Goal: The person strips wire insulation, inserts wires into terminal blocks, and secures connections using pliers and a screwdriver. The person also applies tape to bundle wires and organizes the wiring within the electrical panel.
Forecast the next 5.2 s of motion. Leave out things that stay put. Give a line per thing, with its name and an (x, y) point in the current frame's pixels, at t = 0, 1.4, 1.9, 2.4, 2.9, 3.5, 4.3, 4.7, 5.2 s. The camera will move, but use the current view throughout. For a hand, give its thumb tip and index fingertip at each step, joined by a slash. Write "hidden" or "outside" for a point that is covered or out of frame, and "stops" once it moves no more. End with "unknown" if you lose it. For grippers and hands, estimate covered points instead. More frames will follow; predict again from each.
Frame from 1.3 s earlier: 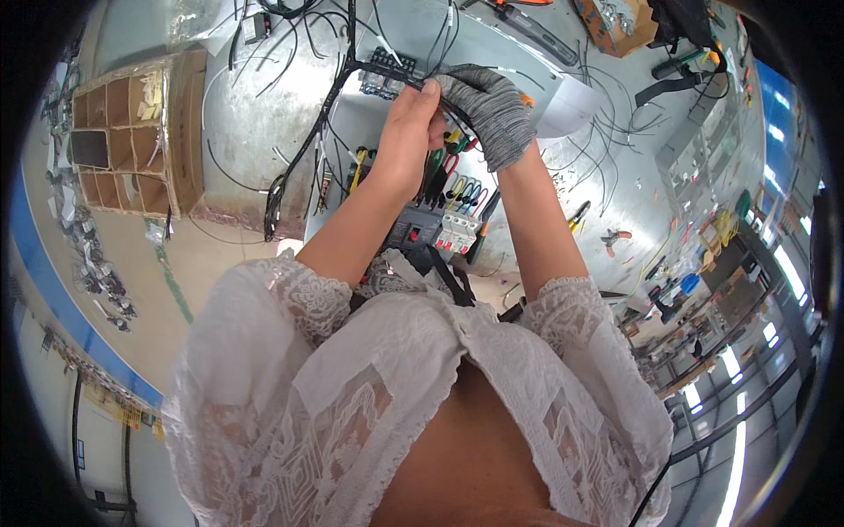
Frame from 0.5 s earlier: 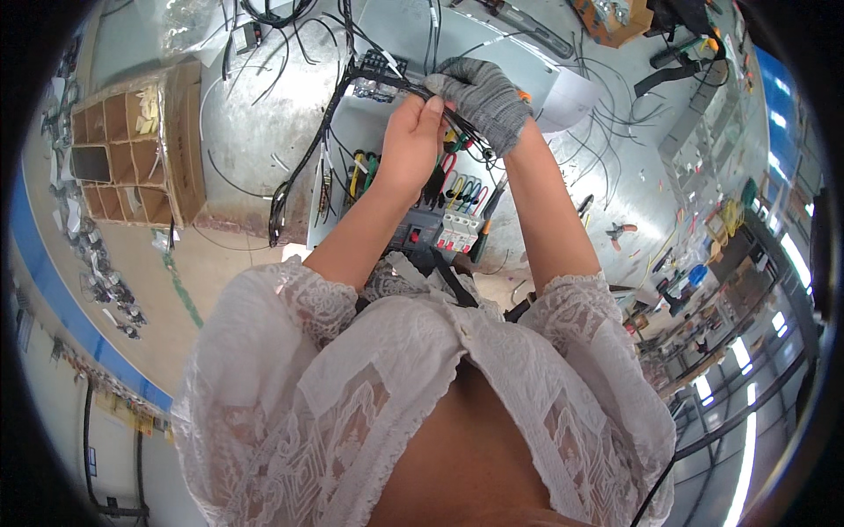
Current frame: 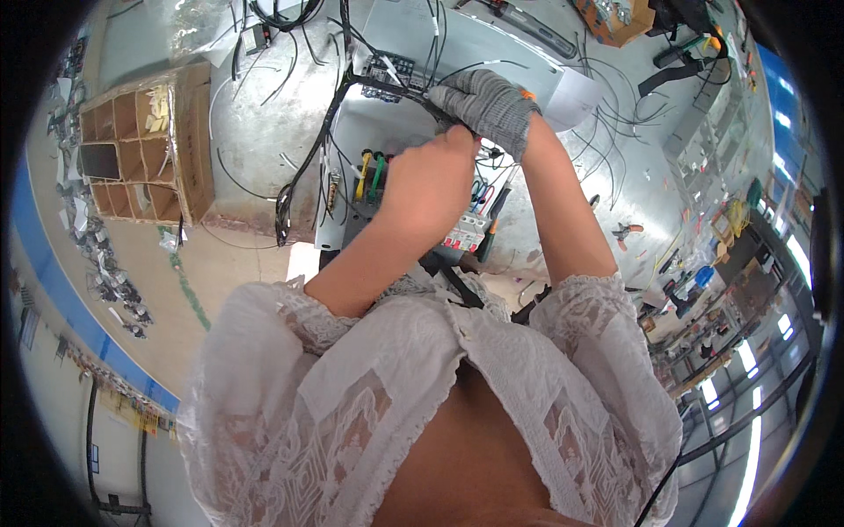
black branching wire harness: (359, 80) (364, 78) (364, 75) (381, 73) (396, 74) (394, 74) (379, 72) stops
left hand: (473, 148)/(453, 154) (431, 107)/(439, 87) (428, 100)/(437, 103) (423, 98)/(433, 100) (414, 91)/(426, 90) (415, 92)/(424, 89) (424, 97)/(432, 101) stops
right hand: (433, 98)/(440, 100) (451, 110)/(452, 98) (491, 106)/(479, 96) (542, 148)/(535, 140) (512, 139)/(499, 132) (500, 133)/(497, 123) (452, 102)/(452, 94) (447, 100)/(448, 95) (454, 97)/(446, 92)

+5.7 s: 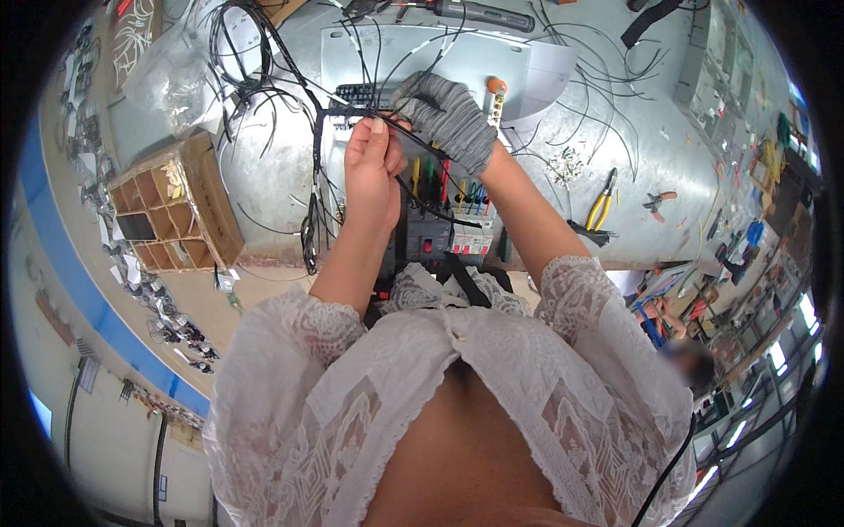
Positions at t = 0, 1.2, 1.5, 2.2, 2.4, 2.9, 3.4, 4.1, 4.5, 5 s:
left hand: (379, 123)/(391, 125) (388, 123)/(393, 133) (387, 121)/(393, 132) (434, 158)/(425, 161) (432, 163)/(431, 159) (387, 134)/(390, 127) (392, 129)/(396, 133) (378, 120)/(388, 120) (371, 113)/(378, 116) (373, 115)/(385, 116)
right hand: (400, 107)/(398, 102) (390, 100)/(399, 95) (398, 109)/(401, 107) (405, 122)/(412, 119) (408, 130)/(409, 120) (407, 127)/(404, 121) (421, 135)/(420, 117) (512, 144)/(509, 133) (486, 141)/(485, 127) (502, 130)/(500, 118)

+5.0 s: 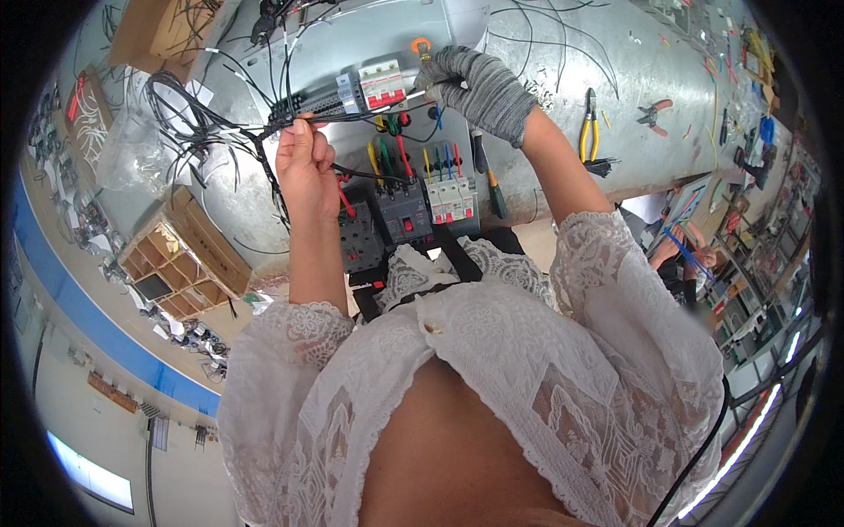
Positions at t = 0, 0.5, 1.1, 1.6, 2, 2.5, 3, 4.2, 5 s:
right hand: (433, 87)/(428, 76) (426, 81)/(426, 69) (446, 67)/(440, 59) (420, 88)/(416, 71) (461, 90)/(456, 93) (431, 115)/(427, 101) (399, 104)/(395, 103) (399, 105)/(404, 91) (391, 95)/(385, 85)

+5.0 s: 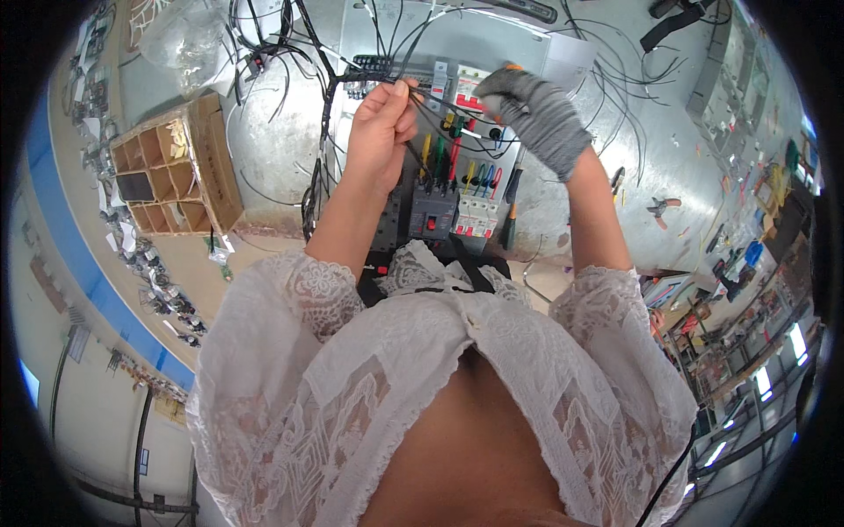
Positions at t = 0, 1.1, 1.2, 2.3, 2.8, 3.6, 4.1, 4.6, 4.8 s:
left hand: (401, 84)/(416, 87) (417, 96)/(421, 99) (418, 96)/(420, 101) (423, 91)/(422, 93) (424, 89)/(428, 84) (427, 95)/(436, 106) (487, 153)/(469, 154) (418, 99)/(426, 88) (421, 90)/(427, 87)
right hand: (490, 102)/(485, 91) (446, 105)/(447, 96) (447, 106)/(449, 96) (446, 97)/(446, 86) (457, 95)/(454, 79) (414, 74)/(415, 68) (414, 96)/(424, 99) (431, 95)/(436, 91) (450, 88)/(453, 81)

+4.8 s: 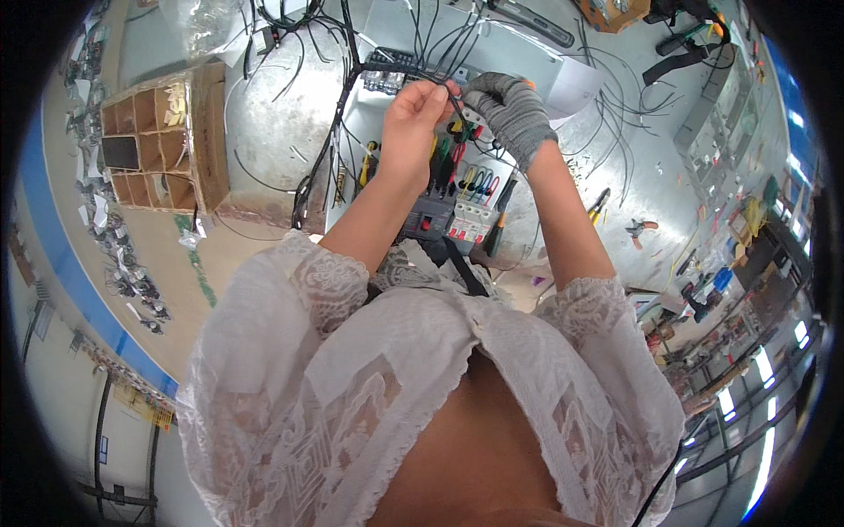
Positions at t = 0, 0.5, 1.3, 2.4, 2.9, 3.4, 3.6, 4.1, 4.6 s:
black branching wire harness: (367, 66) (373, 53) (383, 37) (379, 43) stops
left hand: (444, 90)/(450, 88) (354, 67)/(349, 53) (373, 36)/(366, 29) (368, 46)/(355, 45) (417, 63)/(419, 52) (433, 78)/(429, 51) (439, 72)/(430, 50) (427, 60)/(427, 50) (435, 62)/(442, 60)
right hand: (468, 93)/(469, 87) (464, 60)/(472, 58) (468, 58)/(472, 52) (462, 61)/(463, 56) (463, 64)/(462, 59) (461, 66)/(457, 59) (460, 62)/(458, 54) (462, 61)/(462, 56) (475, 64)/(472, 65)

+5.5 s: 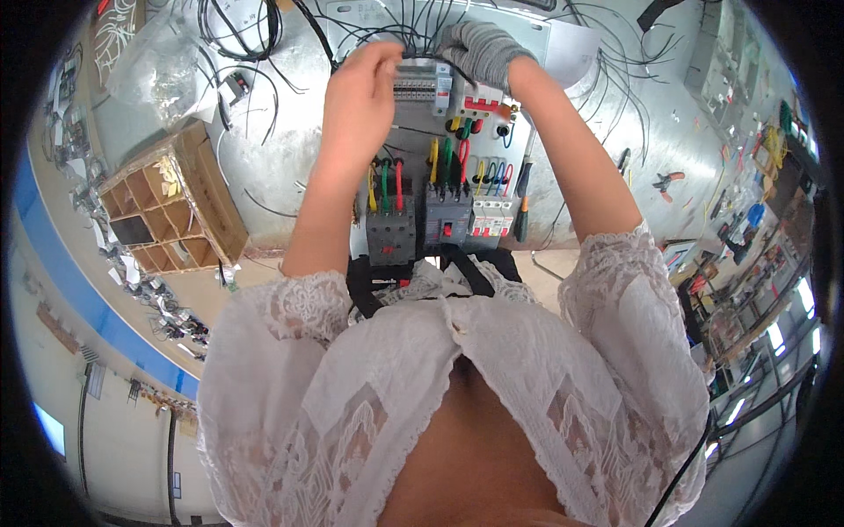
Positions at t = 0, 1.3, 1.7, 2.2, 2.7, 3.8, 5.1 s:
black branching wire harness: (343, 63) (346, 64) (343, 70) (336, 80) (364, 84) (355, 82) (344, 82)
single black wire with white label: hidden hidden hidden hidden hidden (653, 40) (430, 58)
left hand: (397, 63)/(404, 54) (412, 78)/(420, 66) (436, 71)/(443, 78) (426, 84)/(429, 92) (418, 80)/(425, 86) (395, 86)/(404, 85) (437, 81)/(438, 91)
right hand: (446, 50)/(448, 46) (451, 57)/(450, 51) (452, 73)/(452, 66) (407, 63)/(411, 54) (449, 99)/(448, 90) (648, 44)/(647, 46) (452, 97)/(460, 83)

